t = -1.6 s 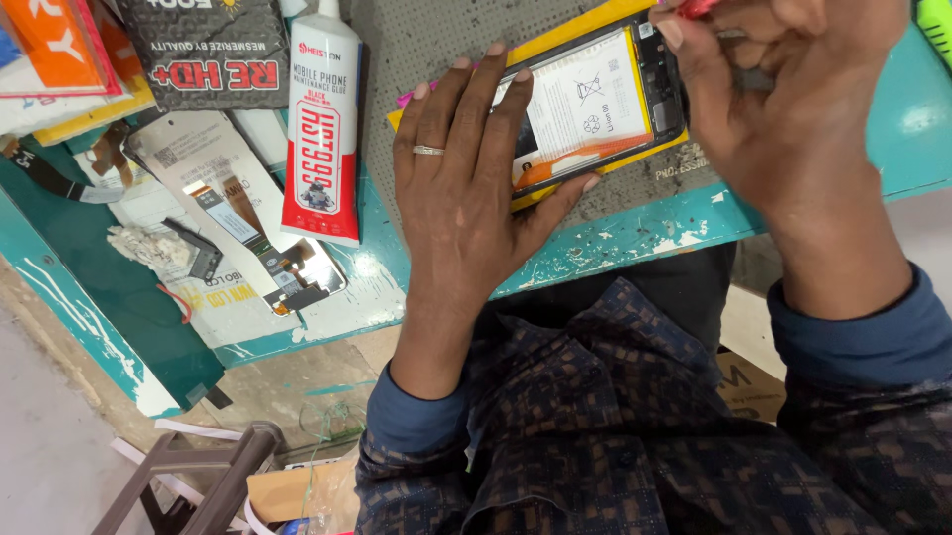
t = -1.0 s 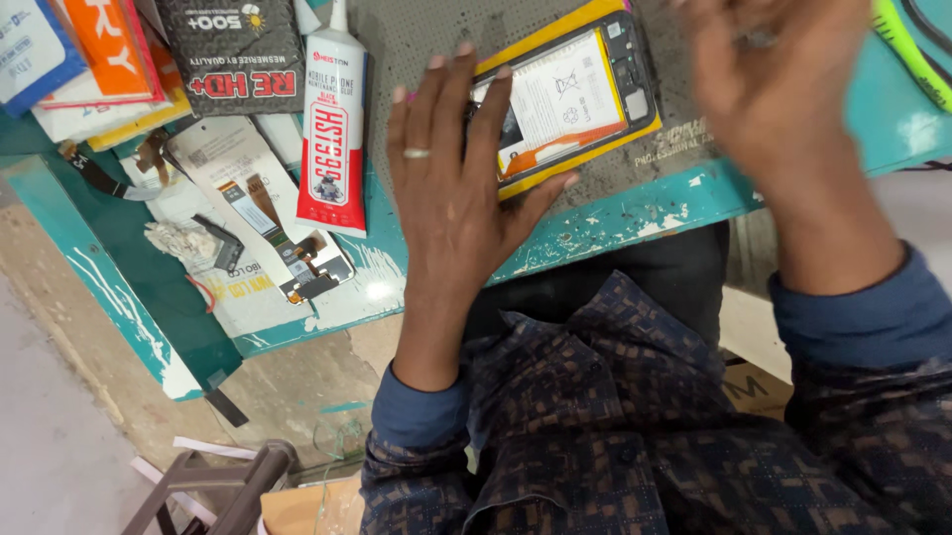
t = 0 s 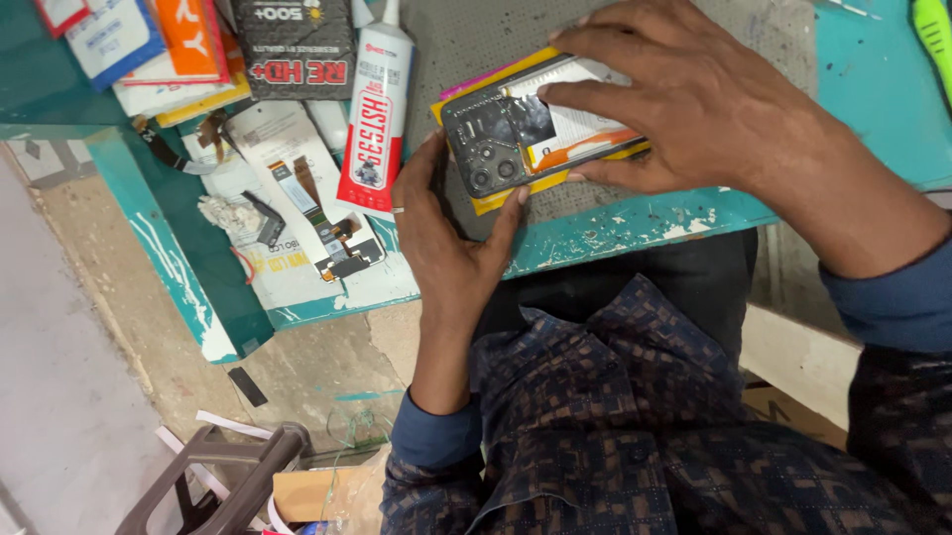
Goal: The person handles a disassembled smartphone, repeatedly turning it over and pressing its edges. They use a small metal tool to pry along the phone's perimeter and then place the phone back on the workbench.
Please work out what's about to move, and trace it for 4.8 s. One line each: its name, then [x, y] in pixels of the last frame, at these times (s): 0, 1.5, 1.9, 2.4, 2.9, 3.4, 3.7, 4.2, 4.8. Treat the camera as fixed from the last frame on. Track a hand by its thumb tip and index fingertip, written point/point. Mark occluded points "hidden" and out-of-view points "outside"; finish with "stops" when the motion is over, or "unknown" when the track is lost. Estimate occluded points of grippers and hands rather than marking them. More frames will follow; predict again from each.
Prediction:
black smartphone with open back: [562, 116] outside [649, 4] outside [641, 47] [546, 58] [541, 69] [495, 71] outside
left hand: [519, 188]/[430, 134] outside [641, 28]/outside [686, 148]/outside outside [396, 52]/outside [376, 95]/[627, 7] [317, 104]/[560, 5] outside
right hand: [594, 174]/[559, 90] outside outside outside outside/[574, 22] [736, 68]/[593, 65] [615, 219]/[579, 100] [773, 159]/[652, 86] outside

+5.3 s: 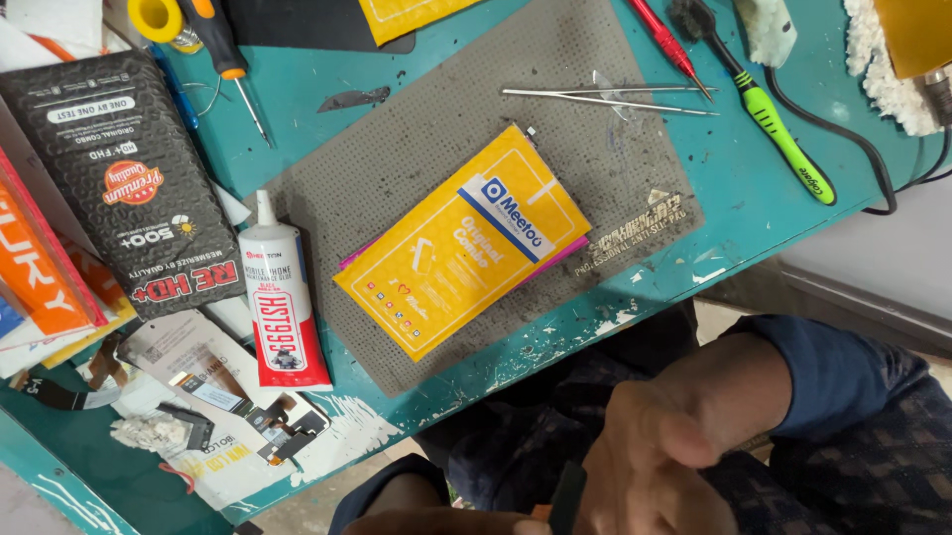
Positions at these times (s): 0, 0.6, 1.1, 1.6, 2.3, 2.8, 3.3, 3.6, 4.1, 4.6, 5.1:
black smartphone with open back: [567, 501] [347, 325] [392, 224] [433, 197] [463, 200] [449, 198] stops
left hand: outside [173, 419]/[273, 240] [218, 232]/[428, 164] [285, 181]/[480, 122] [322, 186]/[512, 141] [301, 182]/[478, 121] [305, 185]/[492, 133] [307, 181]/[475, 122] [304, 182]/[487, 130] [304, 181]/[468, 118] [299, 184]/[487, 130]
right hand: outside [609, 458]/[617, 272] [542, 279]/[452, 146] [560, 157]/[496, 87] [547, 141]/[508, 114] [528, 183]/[480, 96] [526, 182]/[491, 103] [514, 194]/[483, 103] [531, 184]/[487, 101] [509, 194]/[481, 101] [549, 177]/[495, 97]

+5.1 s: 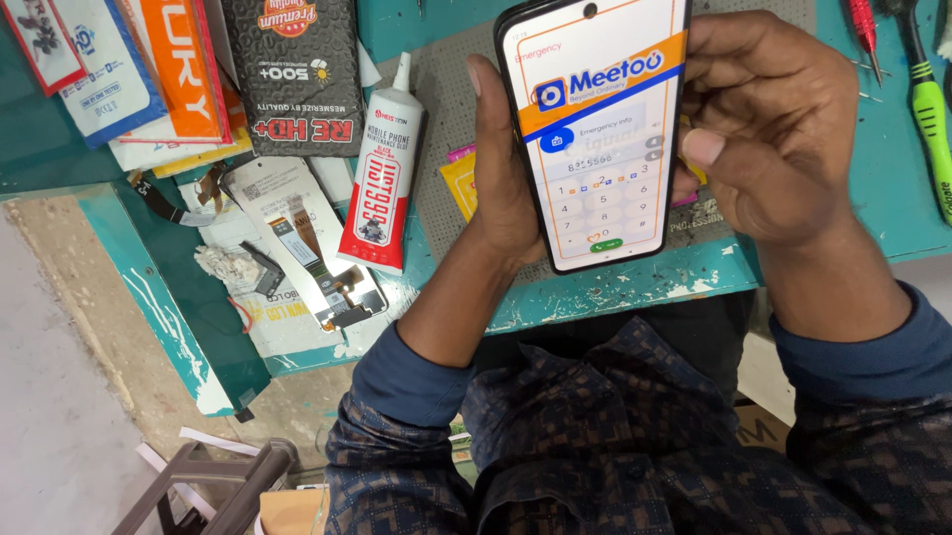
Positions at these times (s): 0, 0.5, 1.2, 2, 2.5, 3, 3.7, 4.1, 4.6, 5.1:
black smartphone with open back: [597, 132] [596, 132] [594, 132] [592, 129] [531, 204] [519, 231] [519, 171] [537, 144] [561, 166] [554, 170]
left hand: [454, 78]/[646, 78] [453, 76]/[647, 76] [456, 71]/[635, 63] [448, 79]/[629, 73] [346, 258]/[581, 141] [604, 249]/[618, 247] [345, 198]/[571, 130] [405, 197]/[592, 140] [448, 217]/[560, 151] [440, 209]/[581, 175]
right hand: [704, 137]/[680, 41] [701, 136]/[679, 40] [678, 137]/[670, 35] [660, 152]/[670, 35] [602, 407]/[581, 316] [635, 402]/[638, 329] [684, 281]/[658, 225] [687, 263]/[662, 208] [653, 343]/[680, 192] [669, 333]/[706, 180]

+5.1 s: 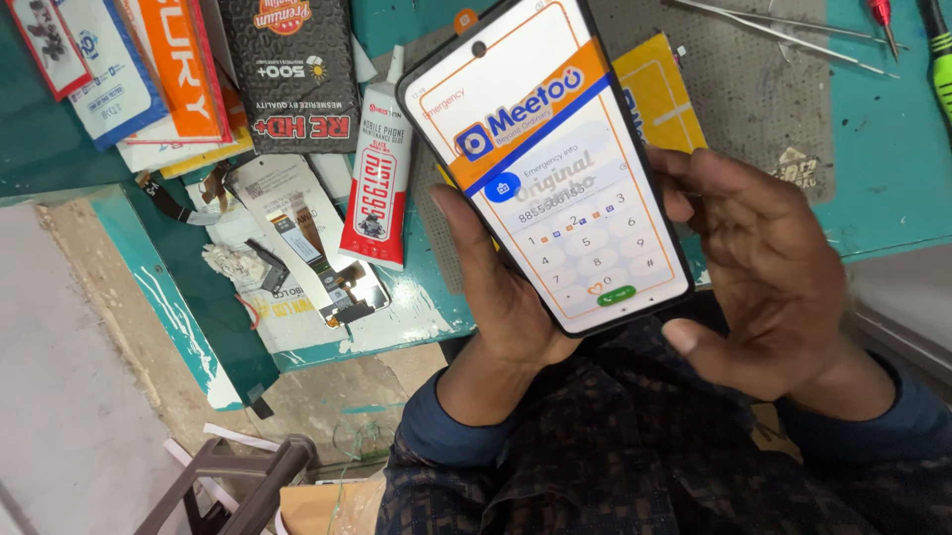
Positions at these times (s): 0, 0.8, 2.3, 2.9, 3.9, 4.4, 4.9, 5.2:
black smartphone with open back: [550, 160] [574, 201] [609, 218] [610, 221] [588, 201] [587, 207] [505, 254] [499, 263]
left hand: [436, 202]/[577, 165] [455, 226]/[599, 193] [499, 247]/[608, 200] [498, 249]/[609, 207] [478, 230]/[600, 189] [477, 230]/[624, 202] [398, 337]/[575, 230] [391, 334]/[573, 251]
right hand: [668, 325]/[703, 165] [711, 349]/[736, 152] [722, 243]/[701, 163] [776, 251]/[713, 162] [658, 289]/[687, 139] [642, 282]/[676, 141] [702, 245]/[630, 246] [654, 294]/[571, 294]

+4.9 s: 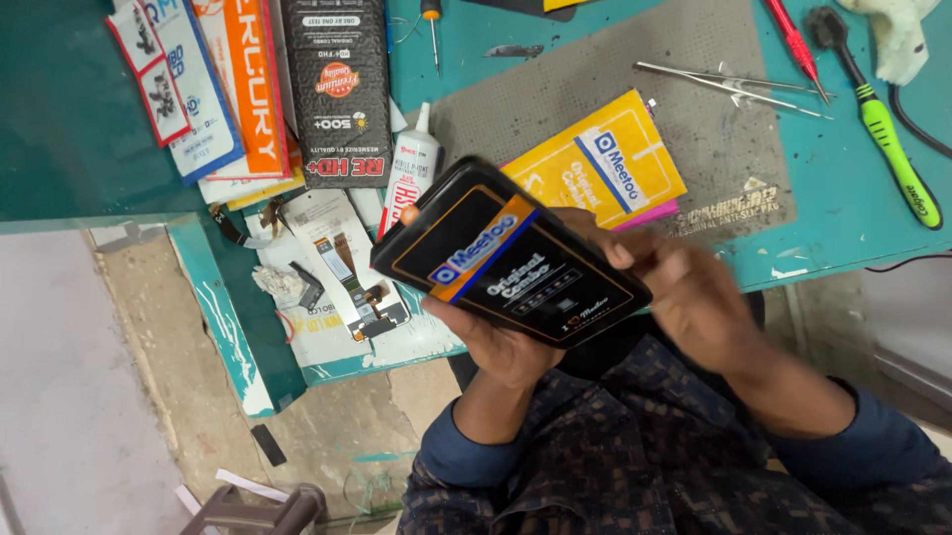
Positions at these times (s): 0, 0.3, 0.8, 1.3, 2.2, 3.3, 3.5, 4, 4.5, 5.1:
black smartphone with open back: [509, 260] [505, 272] [547, 280] [589, 176] [560, 179] [551, 191] [552, 190] [560, 204] [568, 224] [586, 217]
left hand: [418, 319]/[565, 236] [412, 323]/[567, 259] [451, 343]/[596, 259] [381, 299]/[460, 267] [548, 264]/[451, 197] [652, 316]/[573, 185] [644, 304]/[577, 185] [638, 256]/[581, 188] [618, 224]/[585, 207] [606, 212]/[585, 198]
right hand: [679, 255]/[619, 261] [644, 304]/[570, 306] [662, 305]/[566, 331] [686, 273]/[650, 221] [660, 240]/[664, 113] [619, 227]/[615, 185] [618, 230]/[620, 181] [626, 250]/[612, 190] [641, 246]/[622, 211] [654, 254]/[635, 203]

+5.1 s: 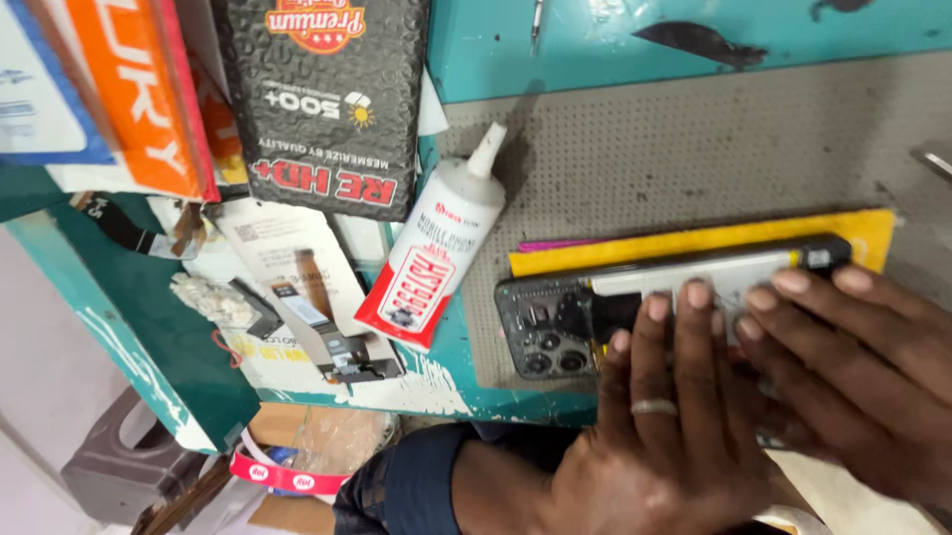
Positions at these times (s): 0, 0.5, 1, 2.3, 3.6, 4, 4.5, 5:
black smartphone with open back: [672, 308] [671, 311] [677, 297] [692, 323] [714, 393] [714, 393] [714, 393] [705, 349]
white and red glue tube: [434, 250] [434, 250] [434, 250] [434, 250] outside outside [276, 261] [215, 247]
yellow Meetoo envelope: [699, 275] [680, 290] [691, 272] [688, 302] [715, 366] stops
left hand: [722, 362]/[695, 323] [592, 378]/[486, 320] [589, 343]/[500, 279] [567, 377]/[516, 317] outside/[701, 477] [662, 490]/[654, 436] [302, 313]/[213, 292] [260, 297]/[125, 282]
right hand: [745, 386]/[751, 316] [727, 357]/[825, 266] [720, 352]/[904, 254] [703, 381]/[849, 262] outside/[752, 489] [800, 502]/[745, 453] [757, 405]/[899, 335] [733, 405]/[850, 282]

